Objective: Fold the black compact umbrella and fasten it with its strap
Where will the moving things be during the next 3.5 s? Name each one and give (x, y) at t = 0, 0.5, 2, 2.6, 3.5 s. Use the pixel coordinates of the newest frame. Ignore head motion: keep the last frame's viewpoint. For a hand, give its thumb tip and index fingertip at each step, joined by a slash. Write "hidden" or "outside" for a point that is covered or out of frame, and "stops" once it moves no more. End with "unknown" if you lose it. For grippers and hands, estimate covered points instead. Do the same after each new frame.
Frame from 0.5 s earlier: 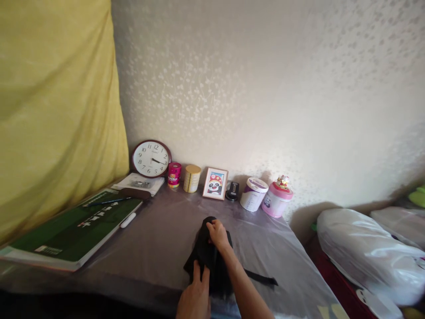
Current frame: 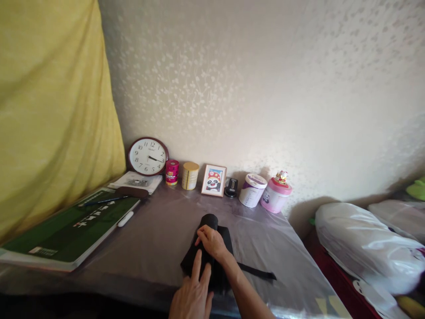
left hand: (203, 291)/(208, 264) (197, 293)/(209, 258) (197, 288)/(203, 255) stops
right hand: (200, 231)/(197, 235) (207, 248)/(199, 245) (229, 234)/(225, 239) (215, 226)/(213, 223) (197, 239)/(192, 237)

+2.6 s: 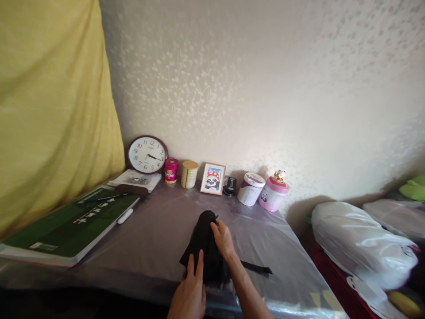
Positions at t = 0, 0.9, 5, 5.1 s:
left hand: (196, 285)/(202, 252) (195, 287)/(202, 254) (204, 304)/(213, 294) (204, 298)/(215, 282)
right hand: (214, 223)/(212, 221) (197, 235)/(192, 234) (185, 251)/(179, 262) (184, 251)/(179, 262)

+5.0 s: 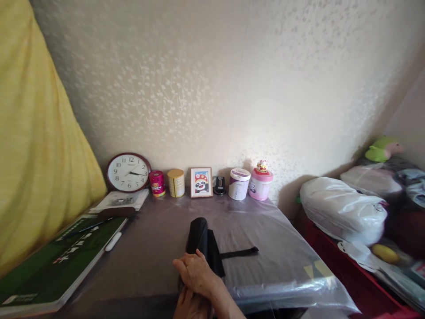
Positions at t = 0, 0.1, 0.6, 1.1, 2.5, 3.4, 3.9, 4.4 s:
black compact umbrella: (198, 253) (198, 253) (197, 251) (196, 253) (186, 253) stops
left hand: (206, 306)/(214, 294) (205, 301)/(215, 282) (197, 289)/(204, 264) (190, 294)/(195, 262) (180, 291)/(177, 265) (181, 295)/(179, 267) unknown
right hand: (177, 260)/(174, 272) (176, 261)/(174, 272) (211, 240)/(206, 238) (212, 239)/(211, 239) (186, 234)/(184, 232) (184, 249)/(176, 248) (182, 223)/(177, 224) unknown

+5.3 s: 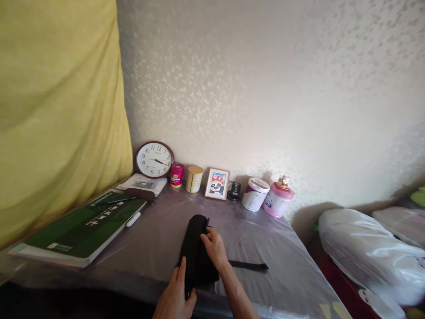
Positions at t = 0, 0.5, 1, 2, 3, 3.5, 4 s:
right hand: (204, 234)/(205, 229) (191, 237)/(192, 230) (188, 242)/(181, 246) (189, 223)/(183, 224) (207, 235)/(207, 231) (195, 235)/(195, 227) (196, 231)/(196, 229)

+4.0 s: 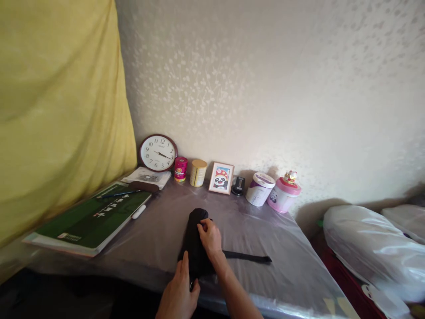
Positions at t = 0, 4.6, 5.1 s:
black compact umbrella: (196, 243) (215, 252) (214, 253)
left hand: (190, 278)/(186, 253) (207, 307)/(196, 270) unknown
right hand: (201, 225)/(201, 223) (221, 235)/(221, 230) (218, 235)/(218, 229)

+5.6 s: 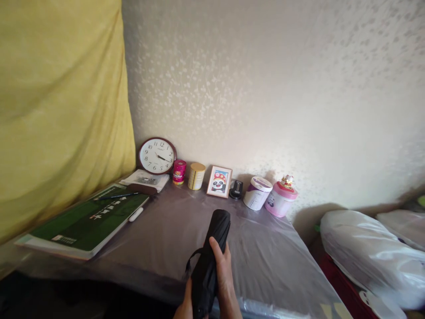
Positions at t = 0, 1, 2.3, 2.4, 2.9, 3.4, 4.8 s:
black compact umbrella: (211, 259) (208, 260) (201, 251) (200, 252) (201, 250) (196, 254) (188, 250)
left hand: (208, 307)/(200, 267) (204, 311)/(196, 265) (192, 279)/(196, 248) (191, 278)/(198, 250) (190, 279)/(197, 256) (178, 296)/(186, 260) (172, 276)/(170, 258)
right hand: (214, 239)/(214, 234) (216, 240)/(212, 239) (207, 242)/(205, 242) (210, 243)/(208, 244) (199, 245)/(198, 245) (208, 231)/(206, 233) (238, 257)/(233, 256)

